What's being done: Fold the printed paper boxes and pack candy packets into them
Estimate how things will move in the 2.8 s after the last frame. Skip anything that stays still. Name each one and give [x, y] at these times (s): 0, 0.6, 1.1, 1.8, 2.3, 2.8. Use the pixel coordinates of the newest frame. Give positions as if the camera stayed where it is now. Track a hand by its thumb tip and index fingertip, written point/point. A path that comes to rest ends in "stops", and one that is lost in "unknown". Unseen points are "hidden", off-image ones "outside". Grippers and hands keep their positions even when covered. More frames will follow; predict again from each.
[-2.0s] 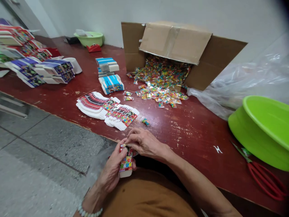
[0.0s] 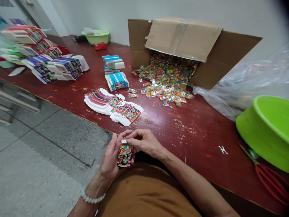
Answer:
red printed paper box: [133, 114] [133, 114] [132, 115] [124, 143] [132, 137] [131, 147]
left hand: [120, 132]/[132, 130] [122, 141]/[124, 135] [113, 135]/[107, 126] [135, 143]/[134, 144] [134, 137]/[119, 125] [130, 134]/[129, 135]
right hand: [124, 142]/[126, 143] [128, 137]/[127, 137] [139, 111]/[141, 110] [131, 136]/[127, 127] [134, 127]/[134, 124] [132, 133]/[132, 128]

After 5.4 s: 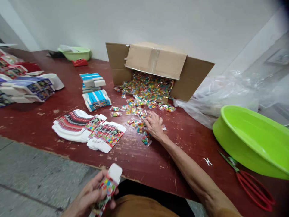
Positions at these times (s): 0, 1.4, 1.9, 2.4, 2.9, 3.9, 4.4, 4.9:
red printed paper box: [107, 188] [111, 191] [112, 192] [109, 192] [104, 196] hidden hidden hidden
red printed paper box: [113, 136] [113, 136] [113, 136] [113, 136] [113, 136] [108, 192] [103, 182] [110, 179]
left hand: [110, 188]/[113, 183] [112, 173]/[121, 170] [115, 175]/[121, 169] [104, 162]/[121, 158] [106, 171]/[113, 161] [110, 196]/[125, 190] [116, 181]/[117, 183] [110, 175]/[101, 163]
right hand: [145, 120]/[143, 122] [120, 165]/[121, 158] [118, 181]/[115, 167] [109, 177]/[109, 176] [104, 187]/[103, 186] [109, 167]/[110, 164] [105, 174]/[105, 166] [110, 167]/[114, 160]

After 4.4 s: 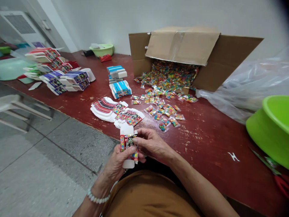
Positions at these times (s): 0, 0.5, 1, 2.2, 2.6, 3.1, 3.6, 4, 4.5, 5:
red printed paper box: [129, 146] [134, 147] [132, 154] [134, 153] [129, 171] [129, 158] [138, 150] [141, 152] [138, 156] [136, 156]
small colorful candy packet: [163, 127] [163, 127] [163, 127] [163, 127] [164, 126] [165, 124] [162, 130] [143, 144] hidden hidden
left hand: [139, 147]/[138, 151] [134, 143]/[126, 135] [132, 142]/[127, 134] [135, 142]/[137, 138] [129, 169]/[125, 169] [135, 158]/[136, 151] [143, 152]/[141, 140] [147, 157]/[146, 144] [142, 143]/[144, 142] [132, 136]/[142, 136]
right hand: [131, 140]/[130, 137] [134, 137]/[136, 135] [136, 139]/[138, 140] [138, 128]/[135, 130] [140, 118]/[143, 115] [163, 127]/[165, 123] [159, 134]/[159, 129] [142, 138]/[145, 139] [139, 147]/[138, 142] [137, 144]/[139, 146]

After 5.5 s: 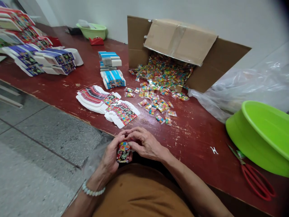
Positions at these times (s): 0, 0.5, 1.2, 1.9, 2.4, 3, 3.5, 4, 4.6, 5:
red printed paper box: [129, 116] [128, 117] [120, 145] [126, 143] [128, 151] [127, 147] [128, 149] [120, 169] [125, 152] [125, 151]
small colorful candy packet: [160, 119] [160, 119] [160, 119] [160, 119] [160, 119] [160, 119] [160, 119] [155, 120] [135, 138] hidden
left hand: [128, 135]/[131, 131] [111, 141]/[108, 135] [130, 153]/[135, 150] [130, 140]/[115, 129] [130, 139]/[125, 137] [128, 132]/[132, 128] [131, 134]/[133, 129] [121, 172]/[123, 164] [129, 157]/[131, 142] [126, 135]/[132, 139]
right hand: [128, 143]/[125, 143] [132, 115]/[138, 111] [126, 128]/[127, 130] [128, 131]/[130, 124] [127, 136]/[130, 128] [127, 131]/[128, 132] [133, 137]/[131, 140] [156, 123]/[158, 121] [138, 137]/[133, 131] [132, 136]/[132, 130]

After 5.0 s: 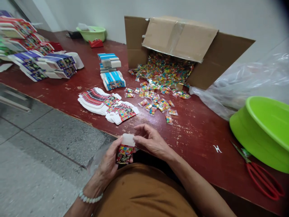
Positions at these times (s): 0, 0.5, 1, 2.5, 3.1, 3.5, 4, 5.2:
red printed paper box: [127, 113] [127, 113] [127, 113] [131, 145] [129, 136] [132, 143] [130, 147] [134, 155]
left hand: [126, 136]/[133, 140] [122, 132]/[132, 132] [123, 133]/[135, 136] [135, 148]/[143, 149] [137, 139]/[134, 135] [131, 139]/[125, 130] [129, 136]/[121, 128] [137, 141]/[137, 138]
right hand: [132, 136]/[132, 131] [127, 142]/[124, 144] [123, 143]/[126, 143] [133, 127]/[132, 127] [132, 132]/[132, 131] [132, 132]/[134, 131] [132, 131]/[134, 133] [140, 135]/[138, 135]

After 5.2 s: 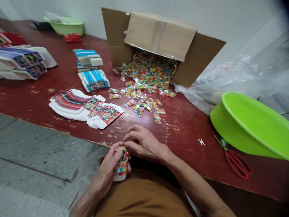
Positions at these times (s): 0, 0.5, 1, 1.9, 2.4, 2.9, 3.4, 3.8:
red printed paper box: [121, 163] [98, 185] [114, 158] [112, 163] [113, 166] [108, 166] hidden hidden
red printed paper box: [112, 115] [112, 115] [112, 115] [112, 115] [112, 115] [112, 115] [111, 116] [113, 138]
small colorful candy packet: [157, 119] [148, 120] [114, 157] hidden hidden hidden hidden hidden
left hand: [124, 147]/[124, 143] [100, 191]/[99, 186] [121, 166]/[121, 153] [105, 139]/[121, 136] [110, 141]/[127, 142] [112, 144]/[118, 143] [89, 152]/[91, 148] [91, 138]/[96, 128]
right hand: [127, 140]/[124, 140] [147, 123]/[149, 123] [118, 148]/[115, 143] [117, 147]/[116, 152] [112, 155]/[110, 157] [111, 164]/[106, 157] [113, 116]/[120, 110] [117, 120]/[120, 120]

